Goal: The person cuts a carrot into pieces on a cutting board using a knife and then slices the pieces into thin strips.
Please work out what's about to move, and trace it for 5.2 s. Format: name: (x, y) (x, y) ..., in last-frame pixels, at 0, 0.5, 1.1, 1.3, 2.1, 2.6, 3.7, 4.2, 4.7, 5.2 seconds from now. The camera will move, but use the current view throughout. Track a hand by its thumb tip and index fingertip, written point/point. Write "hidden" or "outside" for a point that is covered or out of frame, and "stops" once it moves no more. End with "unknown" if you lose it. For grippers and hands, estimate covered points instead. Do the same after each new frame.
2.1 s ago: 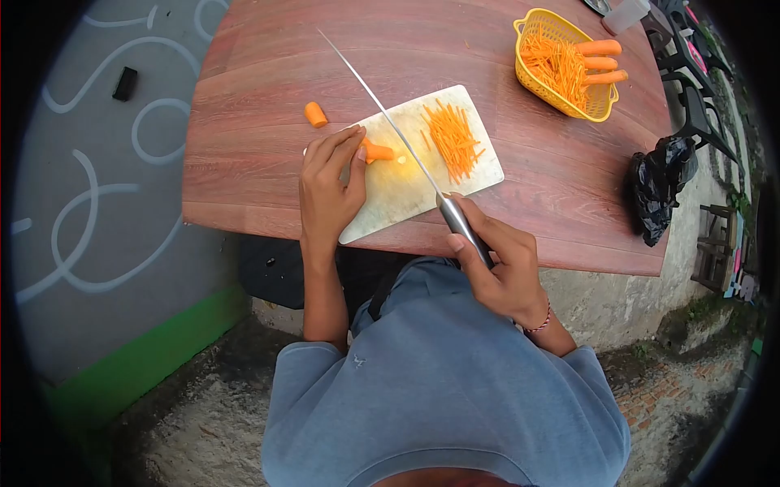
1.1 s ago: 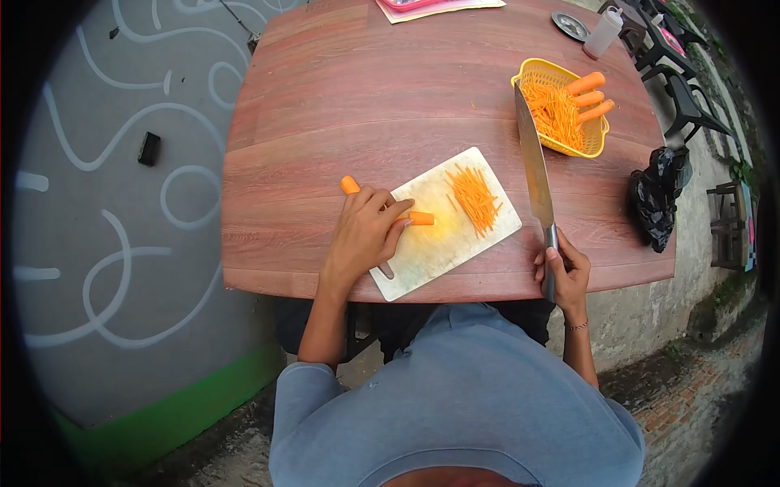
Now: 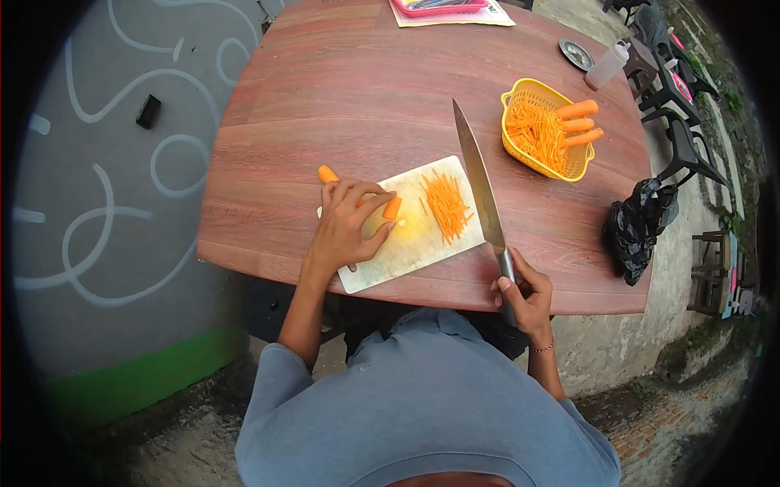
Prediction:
large steel kitchen knife: (490, 219) (426, 226) (420, 223) (419, 222) (402, 209) (412, 214) (407, 214) (409, 224) (405, 202) (404, 214)
left hand: (390, 219)/(389, 195) (401, 226)/(395, 210) (398, 222)/(396, 206) (397, 222)/(395, 207) (394, 223)/(395, 211) stops
right hand: (498, 280)/(503, 244) (457, 280)/(449, 247) (445, 276)/(443, 238) (444, 276)/(441, 237) (420, 264)/(420, 220) (430, 263)/(429, 227) (423, 258)/(423, 224) (422, 277)/(426, 236) (416, 239)/(418, 211) (417, 262)/(419, 227)

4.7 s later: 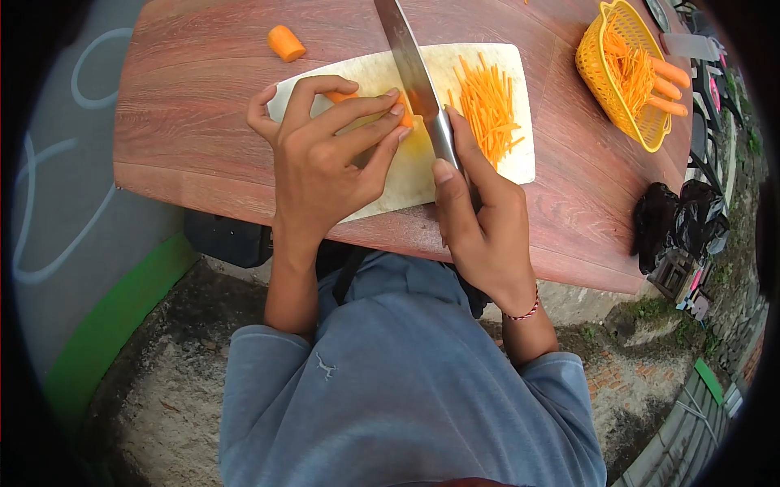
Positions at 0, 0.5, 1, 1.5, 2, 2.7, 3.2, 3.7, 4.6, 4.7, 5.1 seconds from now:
large steel kitchen knife: (425, 100) (421, 123) (411, 113) (421, 112) (415, 127) (406, 116) (420, 113) (413, 128) (410, 136) (408, 134) (402, 127)
left hand: (397, 131)/(395, 119) (391, 131)/(397, 117) (389, 132)/(397, 117) (387, 132)/(396, 120) (387, 134)/(394, 126) (382, 135)/(394, 123) (390, 132)/(395, 119) (386, 132)/(395, 122) (387, 134)/(391, 128) (385, 135)/(389, 129) (377, 141)/(387, 132)
right hand: (436, 171)/(443, 119) (434, 212)/(445, 150) (414, 200)/(435, 133) (438, 199)/(448, 139) (423, 218)/(440, 154) (406, 203)/(430, 137) (435, 195)/(447, 134) (422, 217)/(439, 156) (415, 226)/(439, 159) (409, 228)/(434, 161) (395, 219)/(428, 154)

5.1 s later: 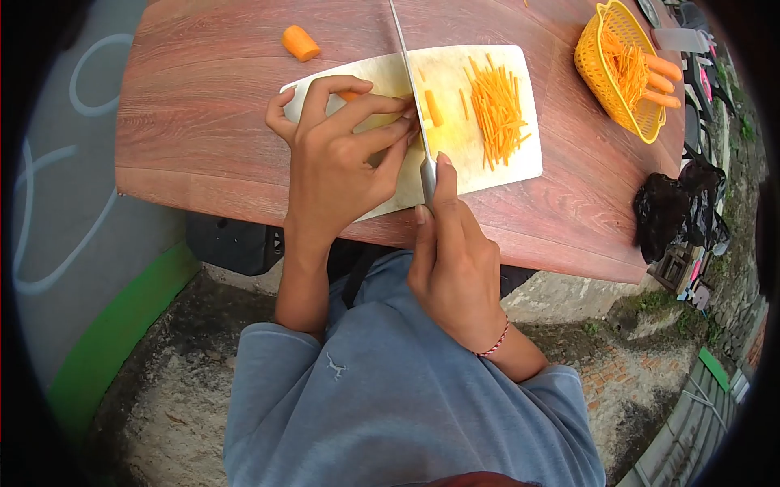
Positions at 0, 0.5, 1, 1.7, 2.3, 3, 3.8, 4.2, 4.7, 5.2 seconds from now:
large steel kitchen knife: (420, 124) (440, 111) (482, 127) (431, 135) (426, 133) (414, 126) (424, 128) (432, 131) (496, 128) (495, 139)
short carrot piece: (414, 116) (412, 114) (413, 121) (405, 120) (406, 127) (402, 128) (403, 133) (412, 132) (412, 132) (412, 145)
left hand: (393, 139)/(404, 130) (403, 133)/(409, 118) (395, 120)/(422, 106) (401, 135)/(393, 128) (391, 143)/(403, 128) (388, 145)/(397, 135) (391, 146)/(400, 132) (384, 149)/(392, 140) (387, 149)/(396, 139) (408, 158)/(410, 143)
right hand: (414, 214)/(447, 149) (455, 189)/(466, 133) (490, 215)/(498, 164) (448, 226)/(458, 167) (443, 217)/(451, 156) (423, 216)/(441, 151) (439, 211)/(449, 148) (450, 223)/(460, 161) (503, 219)/(511, 166) (506, 227)/(513, 172)

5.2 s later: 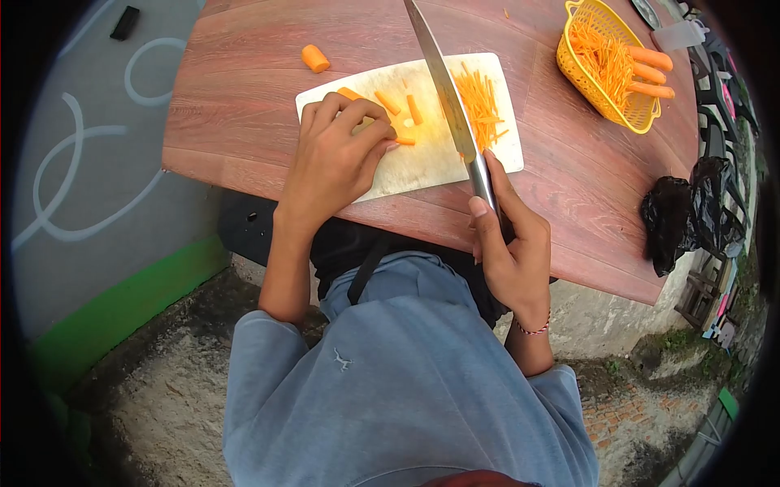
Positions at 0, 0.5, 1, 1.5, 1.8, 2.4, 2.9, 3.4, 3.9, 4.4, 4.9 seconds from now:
large steel kitchen knife: (459, 125) (406, 137) (417, 130) (418, 135) (420, 137) (416, 142) (411, 140) (409, 137) (406, 140) (403, 139) (400, 137)
short carrot piece: (402, 141) (384, 149) (392, 140) (398, 137) (400, 133) (399, 135) (393, 135) stops
left hand: (390, 146)/(391, 133) (368, 156)/(369, 144) (367, 141)/(385, 132) (367, 138)/(381, 131) (373, 147)/(392, 133) (370, 138)/(385, 129) (385, 158)/(384, 133) (394, 169)/(396, 141) (395, 172)/(396, 147) stops
right hand: (473, 204)/(482, 157) (434, 208)/(432, 160) (445, 206)/(448, 162) (449, 212)/(450, 173) (450, 210)/(451, 169) (447, 220)/(446, 183) (441, 217)/(440, 176) (434, 216)/(434, 174) (423, 219)/(429, 173) (420, 217)/(428, 171) (412, 209)/(423, 157)

